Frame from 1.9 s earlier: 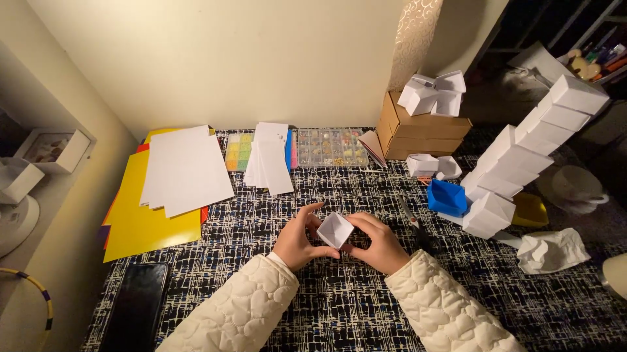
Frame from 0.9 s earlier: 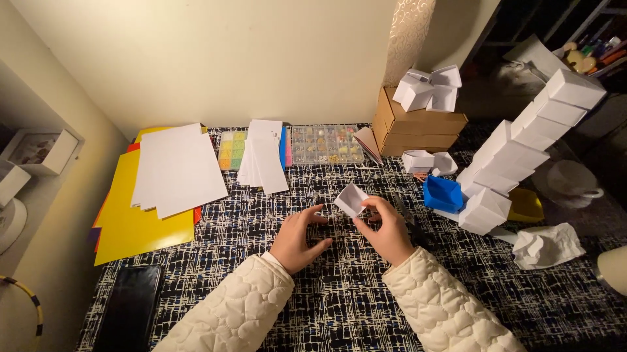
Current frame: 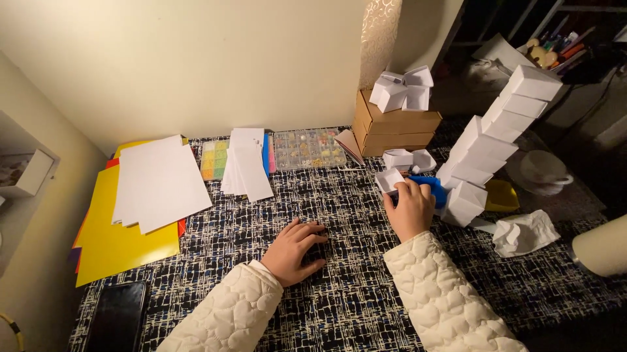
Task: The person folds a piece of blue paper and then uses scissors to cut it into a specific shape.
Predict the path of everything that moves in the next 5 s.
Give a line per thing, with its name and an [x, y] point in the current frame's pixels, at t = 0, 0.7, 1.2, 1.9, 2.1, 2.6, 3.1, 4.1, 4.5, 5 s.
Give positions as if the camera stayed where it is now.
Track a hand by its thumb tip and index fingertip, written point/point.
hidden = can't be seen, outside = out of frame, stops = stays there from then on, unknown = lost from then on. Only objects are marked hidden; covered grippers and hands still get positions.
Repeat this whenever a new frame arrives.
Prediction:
blue paper sheet with white back: [265, 154] [265, 154] [265, 154] [265, 154] [265, 154] [265, 154] [265, 154] [259, 160] [259, 161] [281, 179]
stack of white paper strips: [246, 164] [246, 164] [246, 164] [246, 164] [243, 164] [242, 160] [242, 160] [236, 159] [234, 160] [229, 160]
left hand: [326, 262]/[326, 243] [325, 262]/[324, 242] [325, 261]/[324, 236] [304, 226]/[284, 210] [280, 217]/[260, 212] [275, 209]/[249, 187] [272, 209]/[253, 193] [270, 212]/[259, 189] [270, 212]/[258, 186] [269, 212]/[245, 185]
right hand: [386, 196]/[396, 188] [381, 193]/[387, 184] [329, 242]/[318, 215] [326, 255]/[316, 217] [327, 255]/[316, 217] [325, 249]/[315, 219] [271, 189]/[275, 181] [264, 178]/[266, 168] [265, 177]/[266, 167] [308, 187]/[307, 175]

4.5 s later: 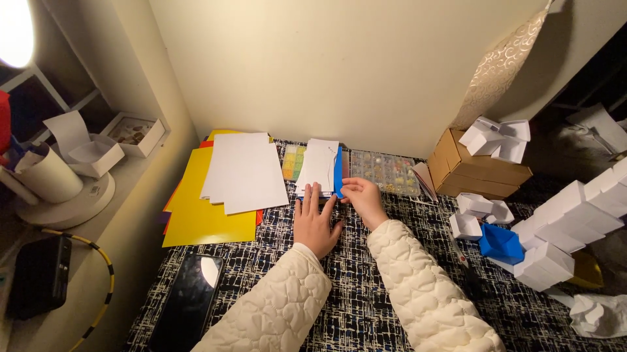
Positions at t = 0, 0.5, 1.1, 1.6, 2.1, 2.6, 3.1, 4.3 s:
blue paper sheet with white back: [338, 173] [358, 196] [385, 214] [389, 240] [385, 229] [391, 222] [391, 214] [399, 204]
orange and yellow paper sheets: hidden hidden [377, 252] [386, 205] [389, 200] [397, 206] [396, 193] [399, 210]
left hand: [342, 224]/[335, 197] [341, 224]/[323, 193] [358, 237]/[353, 214] [348, 220]/[335, 195] [346, 220]/[331, 199] [352, 219]/[345, 211] [345, 220]/[338, 200] [360, 235]/[359, 215]
right hand: [342, 190]/[343, 181] [385, 209]/[384, 198] [406, 238]/[411, 224] [422, 231]/[415, 222] [414, 236]/[425, 216] [420, 231]/[424, 227] [418, 228]/[423, 228] [436, 211]/[439, 207]

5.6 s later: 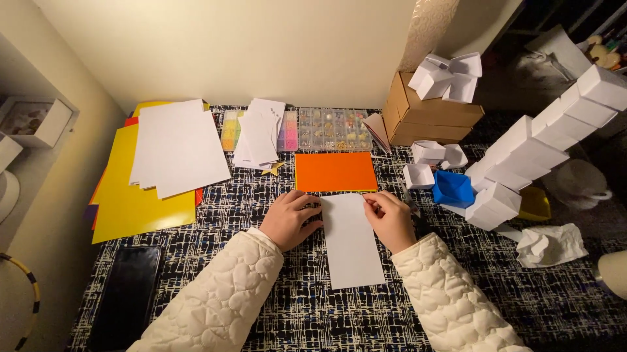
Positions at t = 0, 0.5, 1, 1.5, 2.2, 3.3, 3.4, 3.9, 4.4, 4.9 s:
left hand: [321, 219]/[320, 211] [321, 220]/[322, 209] [321, 221]/[321, 210] [320, 220]/[323, 203] [321, 220]/[326, 210] [328, 234]/[324, 212] [329, 234]/[325, 211] [326, 236]/[326, 211] [327, 237]/[326, 212] [328, 241]/[326, 212]
right hand: [368, 203]/[364, 197] [346, 222]/[337, 223] [340, 235]/[332, 236] [341, 238]/[332, 239] [339, 241]/[332, 242] [341, 241]/[333, 243] [341, 241]/[333, 243] [340, 241]/[333, 244] [340, 241]/[333, 242] [341, 242]/[331, 236]

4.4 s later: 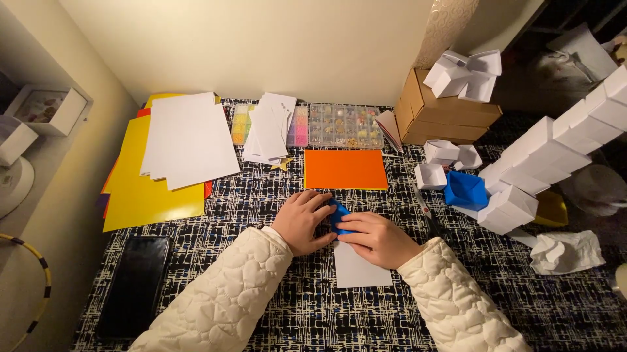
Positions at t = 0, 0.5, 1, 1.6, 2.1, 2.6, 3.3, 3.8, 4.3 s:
right hand: [349, 240]/[342, 240] [349, 241]/[339, 234] [348, 218]/[342, 219] [352, 212]/[336, 209] [359, 218]/[342, 217] [369, 221]/[343, 211] [354, 229]/[344, 215] [357, 240]/[348, 214] [382, 268]/[374, 238]

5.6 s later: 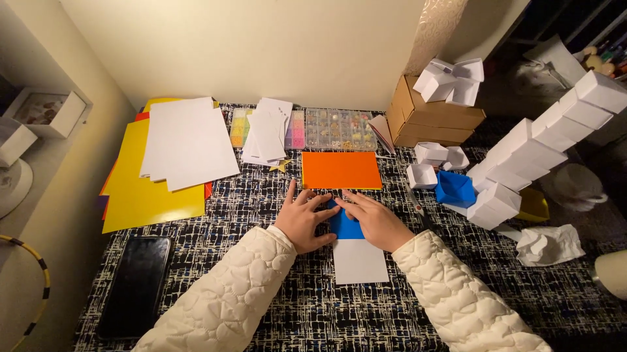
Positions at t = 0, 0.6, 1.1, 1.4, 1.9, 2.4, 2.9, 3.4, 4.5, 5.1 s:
blue paper sheet with white back: [357, 242] [357, 242] [359, 236] [357, 232] [356, 231] [354, 231] [350, 231] [346, 232] stops
left hand: [334, 237]/[338, 209] [336, 237]/[339, 209] [337, 225]/[329, 208] [333, 226]/[319, 216] [334, 248]/[345, 235] [344, 248]/[347, 228] [332, 245]/[343, 227] stops
right hand: [364, 210]/[336, 201] [401, 250]/[389, 260] [371, 225]/[377, 213] [366, 219]/[375, 207] [378, 216]/[384, 206] [375, 219]/[378, 202] [364, 225]/[361, 226] [356, 234]/[354, 237] [357, 239]/[354, 243] [357, 240]/[354, 244]

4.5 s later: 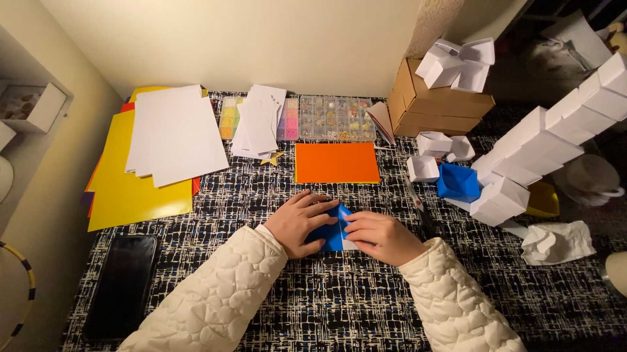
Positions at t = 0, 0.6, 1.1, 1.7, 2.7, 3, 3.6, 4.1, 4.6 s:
right hand: [351, 238]/[348, 241] [351, 239]/[348, 242] [349, 238]/[347, 240] [349, 238]/[346, 240] [349, 236]/[342, 238] [349, 236]/[340, 233] [347, 240]/[342, 234] [347, 234]/[341, 231] [350, 222]/[346, 218]

